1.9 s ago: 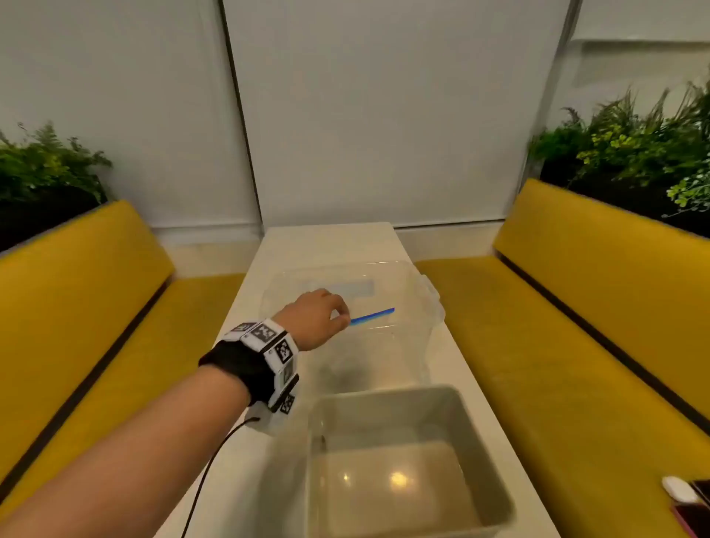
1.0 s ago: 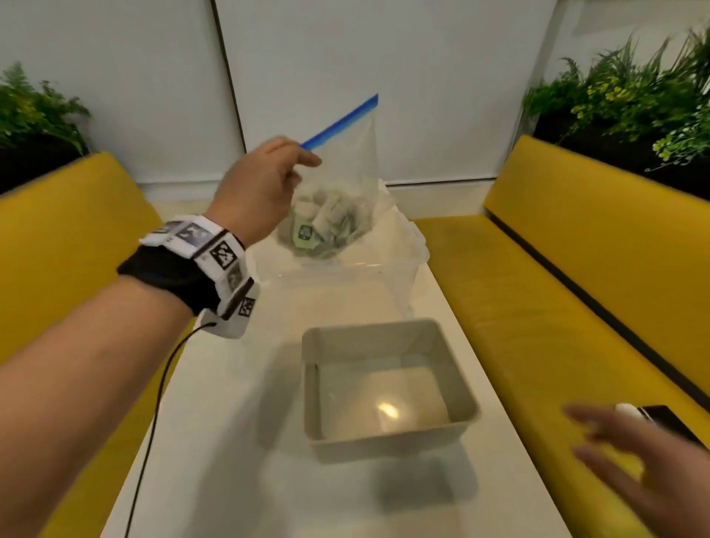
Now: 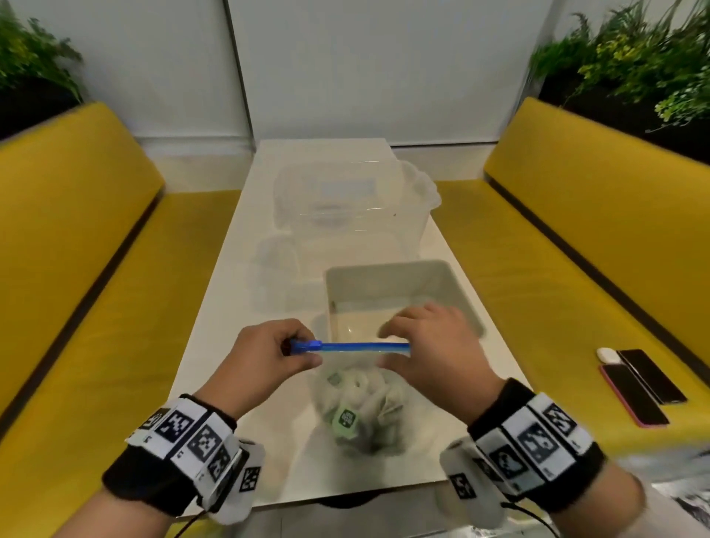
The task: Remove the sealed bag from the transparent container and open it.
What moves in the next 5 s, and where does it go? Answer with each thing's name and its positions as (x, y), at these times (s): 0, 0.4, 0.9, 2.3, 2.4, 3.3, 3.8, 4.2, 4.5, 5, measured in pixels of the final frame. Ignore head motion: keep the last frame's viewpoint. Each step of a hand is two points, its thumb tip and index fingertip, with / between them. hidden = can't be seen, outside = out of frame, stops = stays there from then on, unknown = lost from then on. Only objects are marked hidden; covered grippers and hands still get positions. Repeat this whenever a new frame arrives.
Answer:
clear zip bag with blue seal: (362, 399) (356, 410) (353, 401) (254, 348) (251, 349) (235, 343) (247, 350) (232, 355) (240, 375) (251, 382)
left hand: (322, 360)/(314, 352) (307, 359)/(297, 363) (304, 356)/(285, 357) (210, 311)/(239, 305) (206, 306)/(233, 303) (209, 329)/(218, 322) (242, 333)/(229, 326) (205, 322)/(210, 319) (226, 354)/(227, 369) (213, 337)/(230, 368)
right hand: (369, 353)/(373, 329) (312, 365)/(331, 359) (435, 345)/(445, 351) (275, 321)/(267, 326) (267, 331)/(261, 341) (271, 310)/(254, 306) (248, 291)/(256, 311) (272, 327)/(267, 316) (264, 331)/(267, 340) (273, 341)/(274, 348)

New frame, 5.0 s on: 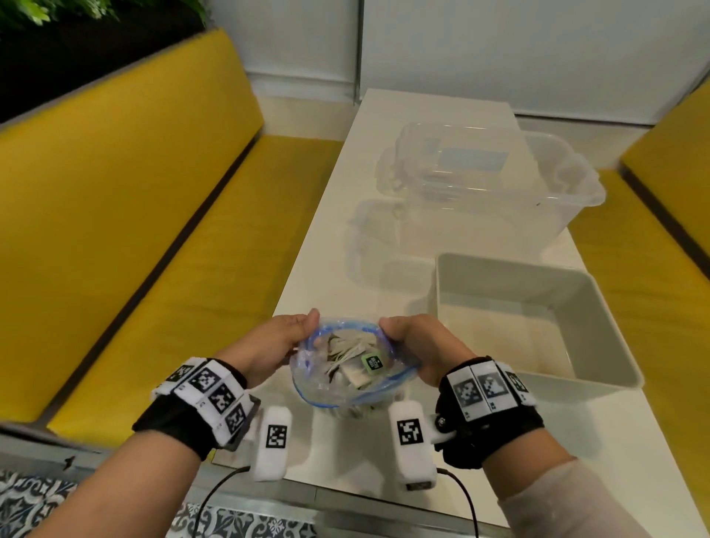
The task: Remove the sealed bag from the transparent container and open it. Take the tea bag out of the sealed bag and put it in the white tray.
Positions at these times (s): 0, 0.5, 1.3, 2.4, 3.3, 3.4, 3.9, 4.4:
clear zip bag with blue seal: (351, 366) (348, 356) (354, 337) (349, 341) (344, 324) (346, 325) (356, 325) (364, 320)
left hand: (320, 309)/(332, 345) (316, 318)/(311, 346) (310, 340)/(316, 346) (310, 308)/(309, 328) (315, 306)/(319, 310) (323, 304)/(324, 308) (330, 311)/(334, 308) (328, 278)/(327, 266)
right hand: (377, 326)/(380, 336) (390, 312)/(390, 325) (389, 317)/(405, 312) (395, 311)/(370, 313) (337, 321)/(352, 318) (336, 321)/(360, 316) (366, 316)/(372, 321) (386, 283)/(382, 291)

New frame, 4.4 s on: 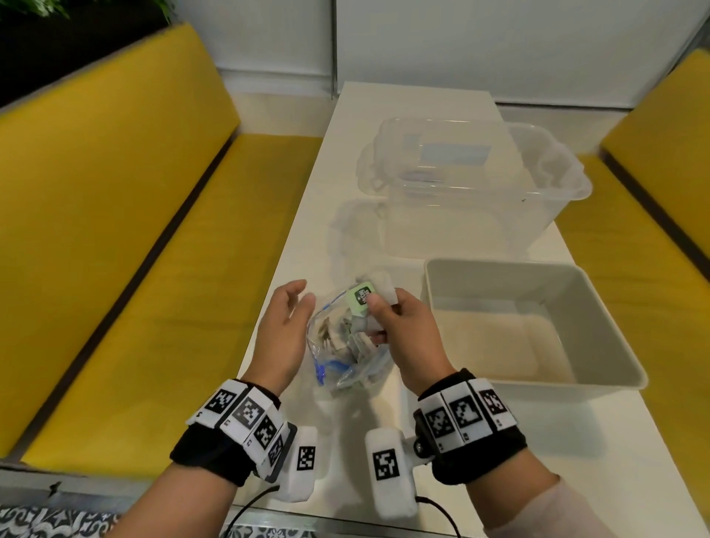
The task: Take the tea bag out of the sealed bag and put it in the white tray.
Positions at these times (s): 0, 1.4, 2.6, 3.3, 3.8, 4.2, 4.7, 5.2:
tea bag with green tag: hidden hidden (487, 284) (435, 297) (432, 294) (430, 294) hidden hidden
tea bag with green tag: (364, 300) (445, 285) (471, 315) (459, 381) (460, 377) (461, 377) (431, 304) (432, 298)
left hand: (307, 292)/(306, 279) (451, 281)/(451, 274) (468, 314)/(473, 311) (458, 377)/(440, 382) (457, 374)/(446, 377) (456, 371)/(452, 364) (435, 298)/(436, 288) (433, 296)/(436, 291)
right hand: (369, 295)/(365, 304) (456, 297)/(462, 266) (481, 272)/(482, 272) (442, 285)/(446, 286) (442, 275)/(444, 282) (440, 282)/(445, 283) (430, 266)/(446, 288) (450, 277)/(455, 281)

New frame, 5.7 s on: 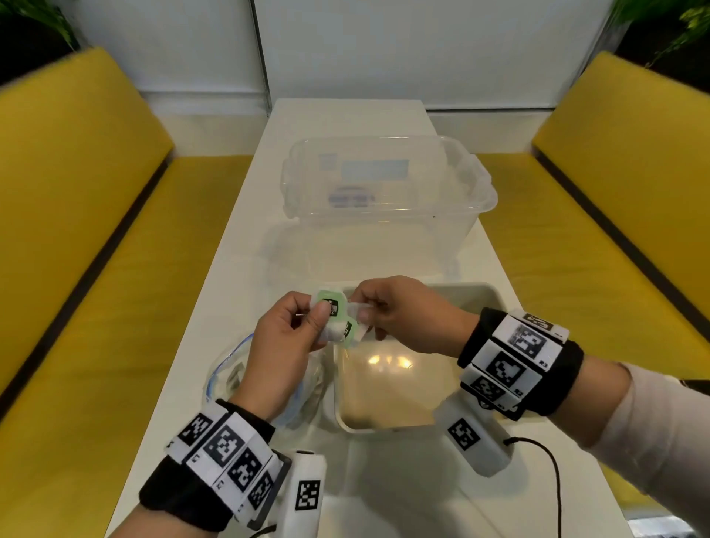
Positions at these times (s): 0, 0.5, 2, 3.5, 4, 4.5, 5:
tea bag with green tag: (354, 326) (344, 284) (357, 319) hidden hidden (355, 310) hidden
tea bag with green tag: (330, 312) (331, 309) (340, 352) (351, 320) stops
left hand: (324, 302)/(329, 309) (328, 301)/(339, 304) (343, 349)/(338, 351) (327, 336)/(320, 314) (359, 429)/(359, 402) (359, 431)/(358, 418) (338, 391)/(340, 370)
right hand: (352, 307)/(352, 316) (357, 282)/(336, 253) (368, 304)/(360, 303) (350, 307)/(345, 303) (351, 318)/(350, 318) (373, 355)/(358, 358) (363, 349)/(351, 349)

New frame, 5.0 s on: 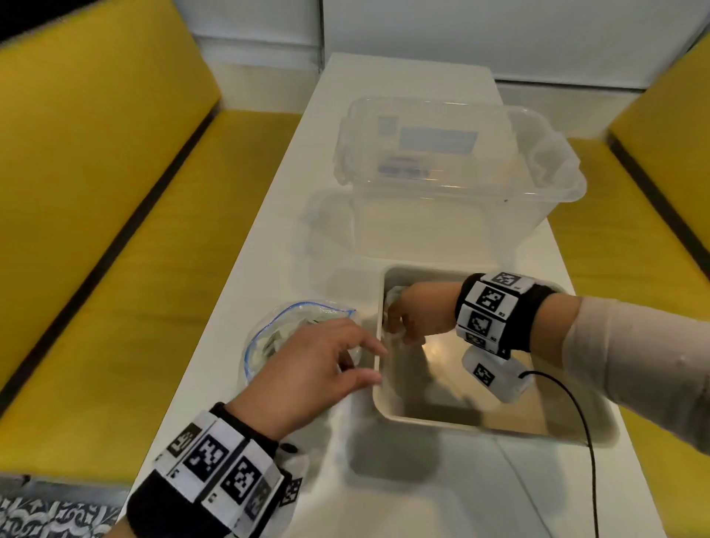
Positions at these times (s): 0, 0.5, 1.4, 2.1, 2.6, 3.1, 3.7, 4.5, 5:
tea bag with green tag: hidden hidden (276, 282) (324, 288) (325, 296) (324, 270) (395, 263) (401, 310) (399, 314)
tea bag with green tag: hidden hidden (323, 326) (350, 330) (364, 337) (387, 329) (380, 323) (346, 328) (342, 341)
tea bag with green tag: hidden hidden hidden hidden hidden (347, 336) (343, 321) (310, 327) (305, 342)
left hand: (383, 380)/(388, 359) (330, 348)/(325, 320) (288, 315)/(283, 311) (322, 316)/(296, 292) (341, 302)/(370, 286) (371, 324)/(382, 291) (366, 321)/(373, 282) (341, 334)/(341, 296) (333, 343)/(337, 313)
right hand: (405, 335)/(391, 333) (372, 324)/(371, 316) (291, 303)/(307, 274) (321, 295)/(326, 306) (336, 302)/(345, 308) (336, 261)/(333, 271) (390, 253)/(390, 253) (413, 304)/(404, 302) (399, 304)/(394, 301)

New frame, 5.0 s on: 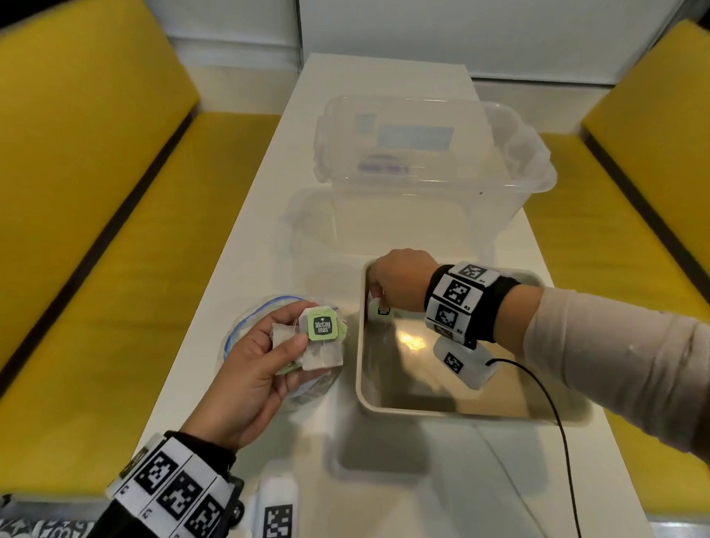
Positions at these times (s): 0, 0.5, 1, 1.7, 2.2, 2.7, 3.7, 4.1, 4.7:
tea bag with green tag: (323, 336) (355, 315) (361, 291) (397, 281) (380, 307) (376, 311) (382, 322) (382, 322) hidden
tea bag with green tag: hidden hidden hidden (346, 320) (329, 334) (325, 342) (385, 276) (390, 295) (378, 331)
tea bag with green tag: (285, 338) (317, 318) (314, 312) (313, 321) (295, 335) (289, 343) (318, 321) (312, 331) (305, 349)
left hand: (312, 337)/(317, 309) (338, 316)/(346, 292) (333, 300)/(338, 285) (334, 313)/(339, 300) (319, 327)/(324, 316) (313, 336)/(319, 323) (334, 303)/(340, 293) (325, 309)/(334, 305) (314, 326)/(320, 300)
right hand: (381, 298)/(376, 296) (345, 316)/(345, 297) (364, 276)/(370, 267) (395, 266)/(397, 263) (381, 303)/(382, 298) (376, 305)/(378, 300) (384, 258)/(390, 255) (388, 276)/(385, 268) (375, 319)/(382, 315)

